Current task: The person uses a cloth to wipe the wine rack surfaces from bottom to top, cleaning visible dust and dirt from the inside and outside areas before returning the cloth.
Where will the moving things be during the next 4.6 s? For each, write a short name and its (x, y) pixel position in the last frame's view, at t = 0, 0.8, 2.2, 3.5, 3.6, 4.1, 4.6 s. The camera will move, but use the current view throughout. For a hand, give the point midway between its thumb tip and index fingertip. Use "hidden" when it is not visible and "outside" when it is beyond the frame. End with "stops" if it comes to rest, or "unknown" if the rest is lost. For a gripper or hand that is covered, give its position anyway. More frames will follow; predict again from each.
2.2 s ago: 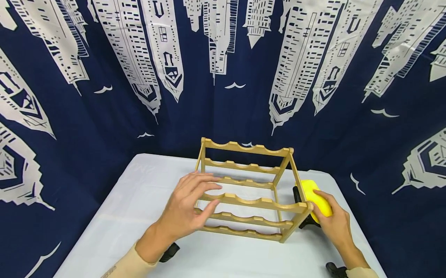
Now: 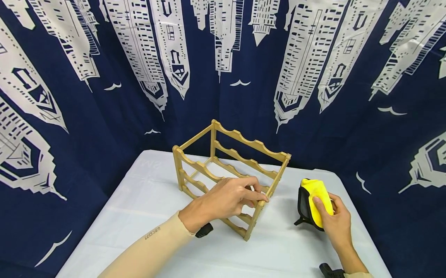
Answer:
yellow and black cloth: (314, 203) (306, 208) (259, 226) (249, 233) (248, 236) (245, 249) (246, 240)
left hand: (259, 198) (243, 199) (249, 204) stops
right hand: (323, 196) (316, 193) (267, 223) (253, 222) (252, 227) (250, 239) (253, 234)

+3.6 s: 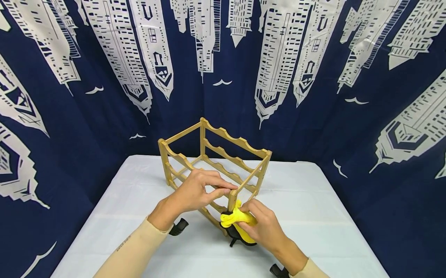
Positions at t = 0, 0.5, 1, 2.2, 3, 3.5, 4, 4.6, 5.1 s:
wooden wine rack: (215, 173) (214, 174) (213, 174) (213, 174) (216, 176) (222, 175) (228, 174) (235, 174) (236, 174)
yellow and black cloth: (238, 225) (237, 240) (237, 229) (261, 208) (267, 209) (265, 209) (256, 212) (233, 219) (219, 215)
left hand: (237, 191) (237, 191) (237, 191) (243, 194) (235, 200) (229, 199) (222, 194) (221, 193) (219, 189)
right hand: (242, 216) (240, 230) (243, 223) (269, 200) (274, 200) (273, 201) (261, 206) (237, 213) (226, 202)

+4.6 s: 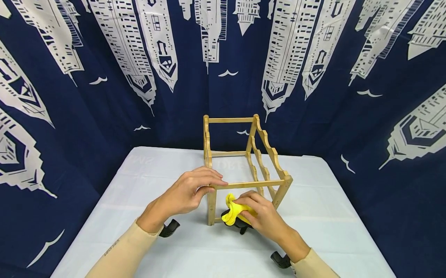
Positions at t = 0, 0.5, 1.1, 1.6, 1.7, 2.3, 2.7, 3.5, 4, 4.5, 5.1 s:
yellow and black cloth: (237, 213) (223, 210) (223, 224) (224, 224) (226, 224) (245, 222) (243, 223) (223, 224) (227, 225) (239, 217) (235, 193)
right hand: (241, 207) (230, 197) (225, 218) (224, 220) (226, 220) (247, 218) (244, 219) (222, 221) (227, 220) (241, 212) (241, 188)

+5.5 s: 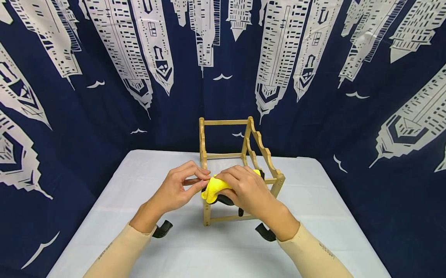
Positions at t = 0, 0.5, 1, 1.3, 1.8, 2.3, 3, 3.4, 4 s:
yellow and black cloth: (220, 191) (260, 189) (246, 190) (225, 191) (221, 192) (243, 179) (298, 171) (305, 176) (302, 181)
left hand: (213, 184) (213, 184) (214, 184) (214, 185) (214, 184) (215, 183) (242, 182) (274, 181) (283, 178)
right hand: (222, 187) (261, 184) (247, 187) (225, 188) (221, 189) (247, 173) (303, 157) (312, 161) (307, 166)

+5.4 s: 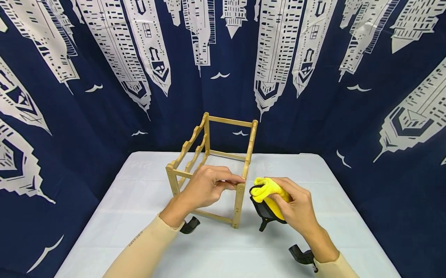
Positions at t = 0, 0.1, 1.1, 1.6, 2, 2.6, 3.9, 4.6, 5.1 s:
yellow and black cloth: (269, 199) (265, 200) (239, 206) (234, 219) (233, 222) (234, 234) (234, 221) (238, 210) (266, 196)
left hand: (245, 184) (242, 185) (236, 185) (237, 183) (236, 185) (236, 185) (237, 185) (236, 180) (245, 185)
right hand: (272, 187) (268, 189) (246, 190) (240, 209) (241, 216) (238, 225) (242, 212) (246, 199) (279, 186)

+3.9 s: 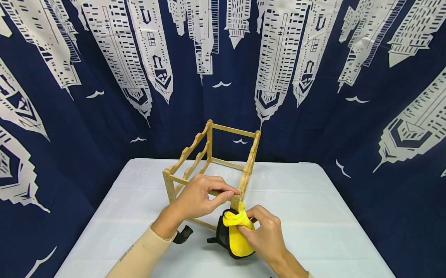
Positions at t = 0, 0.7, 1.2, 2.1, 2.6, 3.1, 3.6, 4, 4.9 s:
wooden wine rack: (213, 175) (213, 174) (213, 174) (217, 177) (219, 176) (225, 176) (228, 176) stops
yellow and black cloth: (236, 231) (241, 220) (269, 205) (277, 199) (278, 201) (275, 204) (247, 221) (211, 230) (190, 232)
left hand: (240, 194) (239, 188) (248, 193) (226, 198) (210, 193) (194, 188) (187, 186) (189, 184) (192, 181)
right hand: (244, 221) (249, 208) (282, 195) (289, 191) (291, 191) (286, 193) (249, 211) (215, 224) (192, 227)

